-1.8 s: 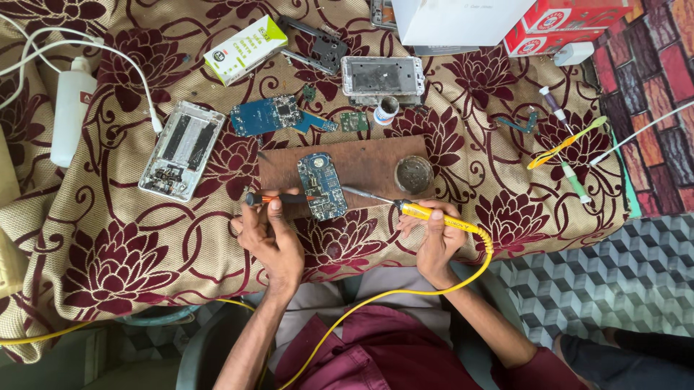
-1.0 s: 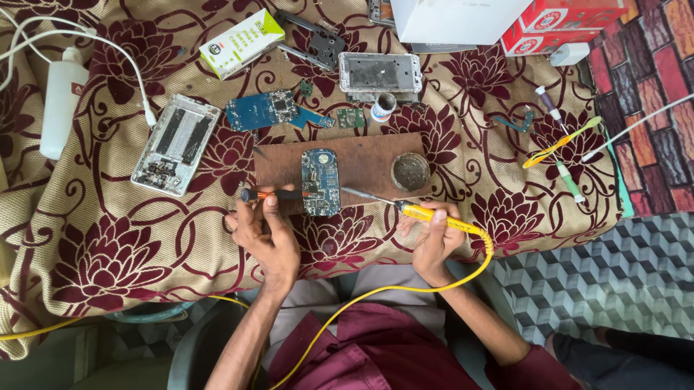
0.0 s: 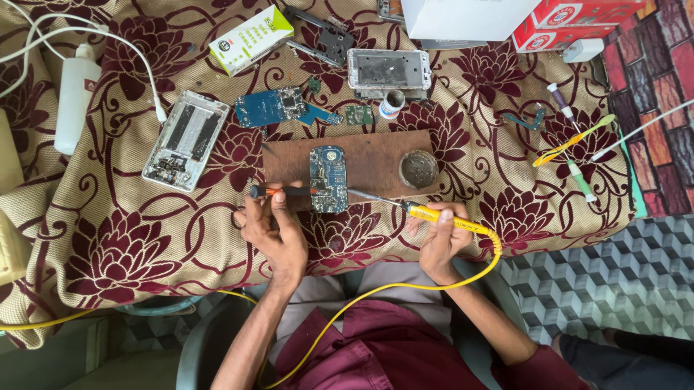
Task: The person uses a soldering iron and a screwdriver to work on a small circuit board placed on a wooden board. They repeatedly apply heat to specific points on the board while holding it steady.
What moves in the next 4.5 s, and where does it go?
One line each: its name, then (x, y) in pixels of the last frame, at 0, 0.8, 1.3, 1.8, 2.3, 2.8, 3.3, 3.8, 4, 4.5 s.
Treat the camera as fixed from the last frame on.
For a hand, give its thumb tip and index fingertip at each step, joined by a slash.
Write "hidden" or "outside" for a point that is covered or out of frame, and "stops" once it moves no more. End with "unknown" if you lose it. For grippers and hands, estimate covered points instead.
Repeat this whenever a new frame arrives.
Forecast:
yellow soldering iron: (425, 213) (423, 210) (424, 212) (423, 210) (424, 210) (423, 207) (424, 211) (469, 190) (478, 201) (494, 195)
right hand: (446, 212)/(431, 206) (445, 213)/(430, 204) (445, 214)/(429, 207) (444, 212)/(429, 204) (444, 211)/(429, 204) (443, 210)/(428, 202) (444, 213)/(430, 206) (505, 197)/(470, 196) (510, 193)/(482, 212) (516, 196)/(497, 189)

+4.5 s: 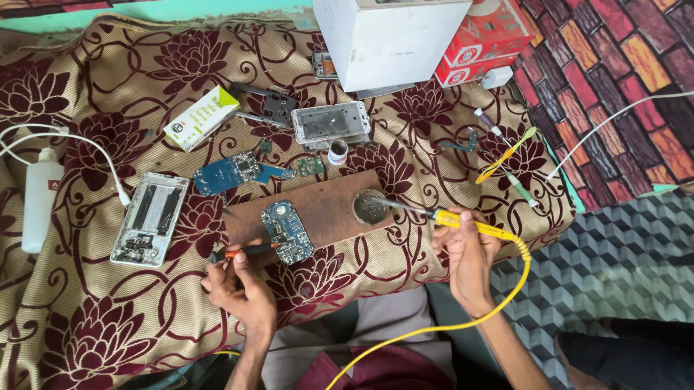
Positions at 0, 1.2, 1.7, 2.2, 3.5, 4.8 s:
yellow soldering iron: (449, 219) (438, 216) (441, 220) (443, 221) (393, 243) (392, 248)
left hand: (239, 253)/(238, 249) (248, 253)/(250, 253) (242, 255)/(246, 251) (246, 255)/(248, 253) (228, 263)/(227, 253) (233, 264)/(230, 255)
right hand: (468, 216)/(451, 212) (452, 209)/(441, 212) (456, 213)/(445, 216) (456, 214)/(444, 217) (412, 245)/(394, 235) (408, 244)/(395, 242)

